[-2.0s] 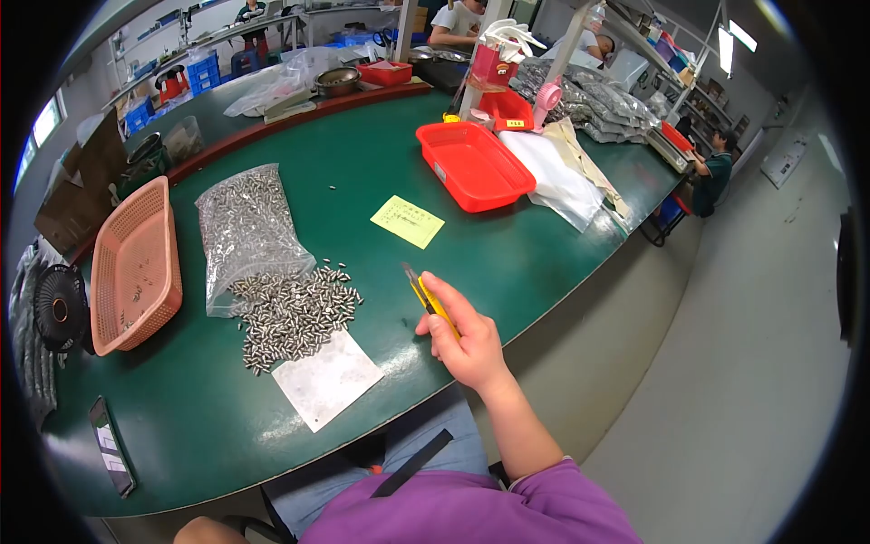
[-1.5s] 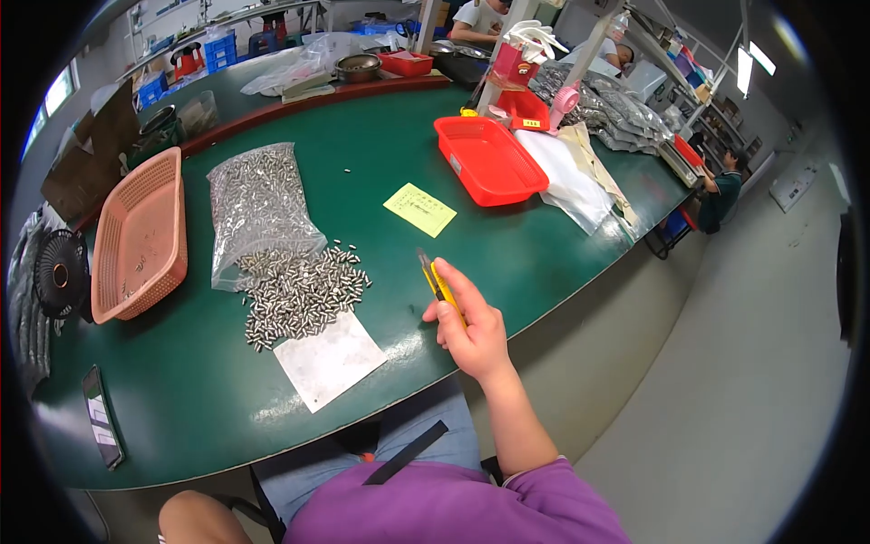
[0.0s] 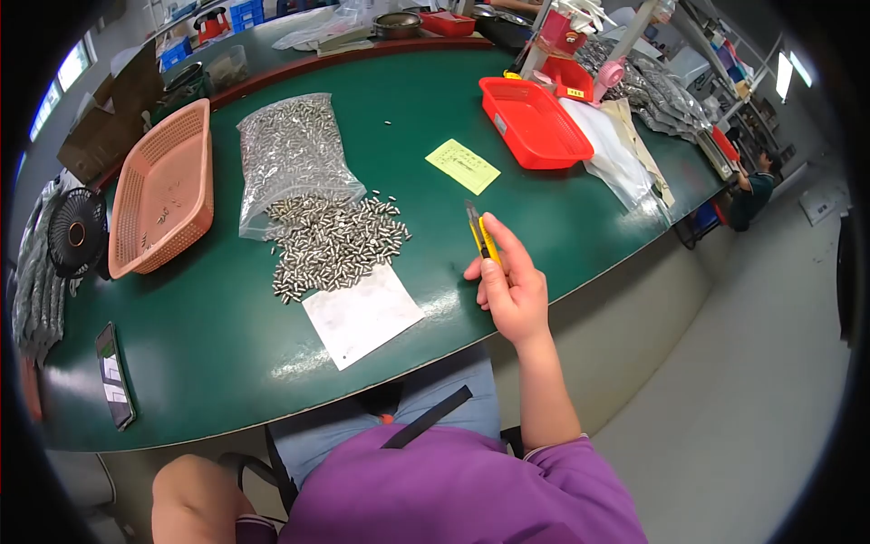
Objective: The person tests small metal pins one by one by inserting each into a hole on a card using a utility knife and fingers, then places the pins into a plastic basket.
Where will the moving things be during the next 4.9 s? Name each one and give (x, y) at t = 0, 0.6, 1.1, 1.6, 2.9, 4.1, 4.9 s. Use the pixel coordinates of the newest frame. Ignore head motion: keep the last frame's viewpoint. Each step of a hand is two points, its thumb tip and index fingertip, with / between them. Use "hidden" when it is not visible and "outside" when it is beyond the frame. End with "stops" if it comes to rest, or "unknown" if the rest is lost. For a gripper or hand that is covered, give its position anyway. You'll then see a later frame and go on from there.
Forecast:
yellow utility knife: (485, 241) (485, 240) (484, 241) (484, 241) (486, 236) (439, 355) hidden

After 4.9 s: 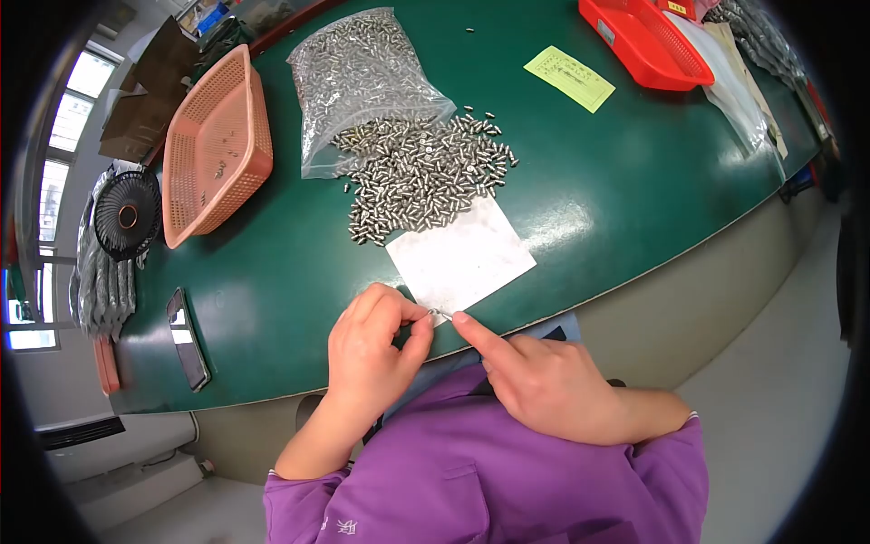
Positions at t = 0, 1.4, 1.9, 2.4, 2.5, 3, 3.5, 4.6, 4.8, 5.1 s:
yellow utility knife: hidden (577, 187) (575, 192) (576, 192) (576, 192) (573, 194) (575, 198) (682, 81) stops
red plastic basket: (644, 41) (644, 41) (644, 41) (644, 41) (644, 41) (644, 41) (644, 41) (668, 13) outside outside
small metal pin: (435, 313) (324, 279) (346, 275) (340, 271) (341, 270) hidden hidden hidden hidden hidden
left hand: (426, 319)/(414, 323) (312, 278)/(328, 283) (341, 279)/(330, 265) (334, 275)/(322, 249) (333, 273)/(321, 248) (186, 191)/(181, 175) (256, 200)/(238, 166) (437, 208)/(458, 174) (443, 220)/(467, 199) (444, 225)/(468, 205)
right hand: (495, 369)/(462, 317) (577, 219)/(574, 155) (576, 224)/(574, 159) (576, 224)/(575, 158) (575, 223)/(575, 159) (576, 221)/(573, 157) (569, 229)/(570, 163) (670, 74)/(681, 65) (663, 75)/(673, 66) (654, 71)/(664, 60)

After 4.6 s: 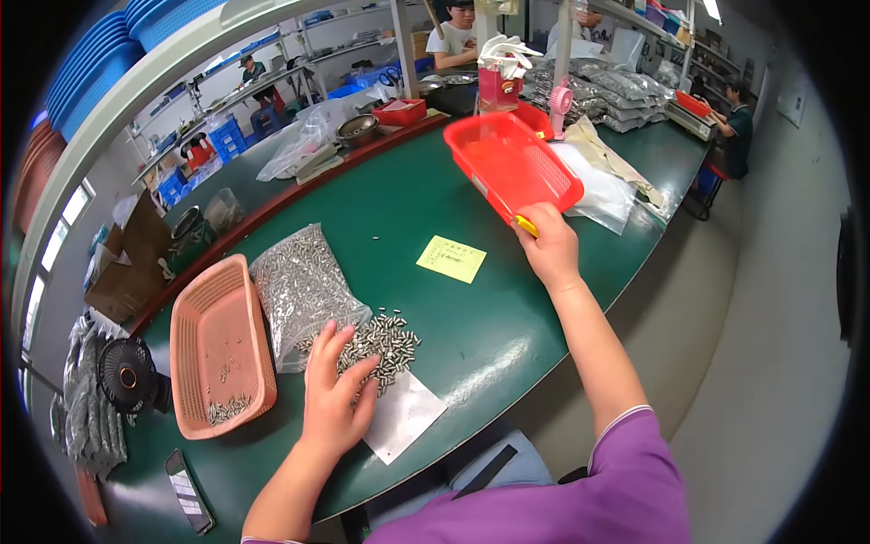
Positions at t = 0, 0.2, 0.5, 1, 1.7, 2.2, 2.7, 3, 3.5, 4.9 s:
yellow utility knife: (526, 226) (521, 230) (522, 232) (504, 245) (560, 223) (565, 228) (558, 225) (527, 228) (467, 195) (677, 357)
red plastic basket: (511, 166) (496, 153) (486, 153) (476, 201) (504, 147) (513, 174) (497, 164) (484, 169) (442, 162) (423, 159)
left hand: (370, 385)/(376, 362) (376, 391)/(385, 376) (377, 394)/(387, 379) (379, 394)/(388, 380) (376, 390)/(382, 372) (359, 377)/(358, 353) stops
right hand: (516, 226)/(521, 214) (511, 229)/(515, 219) (502, 231)/(507, 218) (498, 246)/(494, 233) (557, 194)/(544, 195) (570, 195)/(557, 197) (559, 193)/(548, 192) (510, 227)/(507, 211) (466, 205)/(450, 181) (672, 358)/(671, 354)

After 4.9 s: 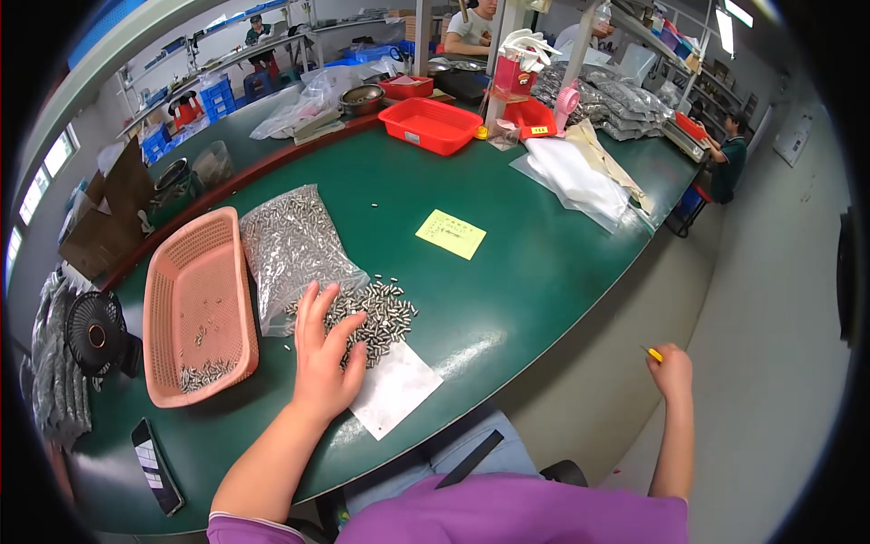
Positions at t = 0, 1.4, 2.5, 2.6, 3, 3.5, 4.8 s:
yellow utility knife: (657, 355) (545, 290) hidden hidden (414, 437) (424, 434) (463, 320)
left hand: (355, 345)/(359, 318) (324, 402)/(324, 397) (376, 431)/(351, 381) (375, 431)/(351, 380) (376, 430)/(351, 375) (373, 428)/(365, 389) (206, 344)/(206, 330)
right hand: (652, 355)/(651, 351) (534, 311)/(520, 283) (433, 454)/(409, 417) (431, 455)/(407, 418) (428, 452)/(400, 419) (432, 446)/(407, 410) (465, 338)/(460, 298)

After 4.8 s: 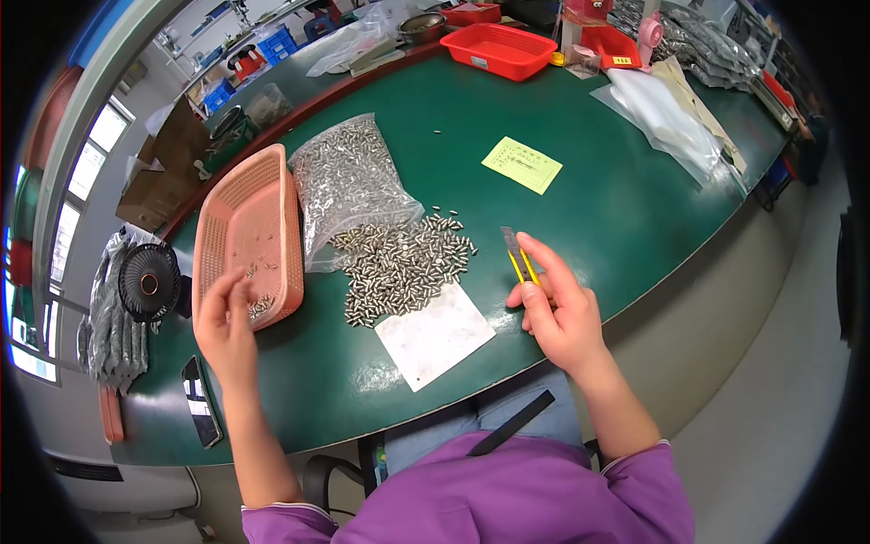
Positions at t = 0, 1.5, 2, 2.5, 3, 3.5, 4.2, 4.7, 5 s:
left hand: (238, 285)/(241, 270) (366, 308)/(360, 301) (369, 307)/(364, 301) (367, 314)/(364, 307) (368, 312)/(364, 308) (365, 326)/(361, 321) (369, 326)/(364, 320) (358, 328)/(350, 321) (357, 350)/(350, 342)

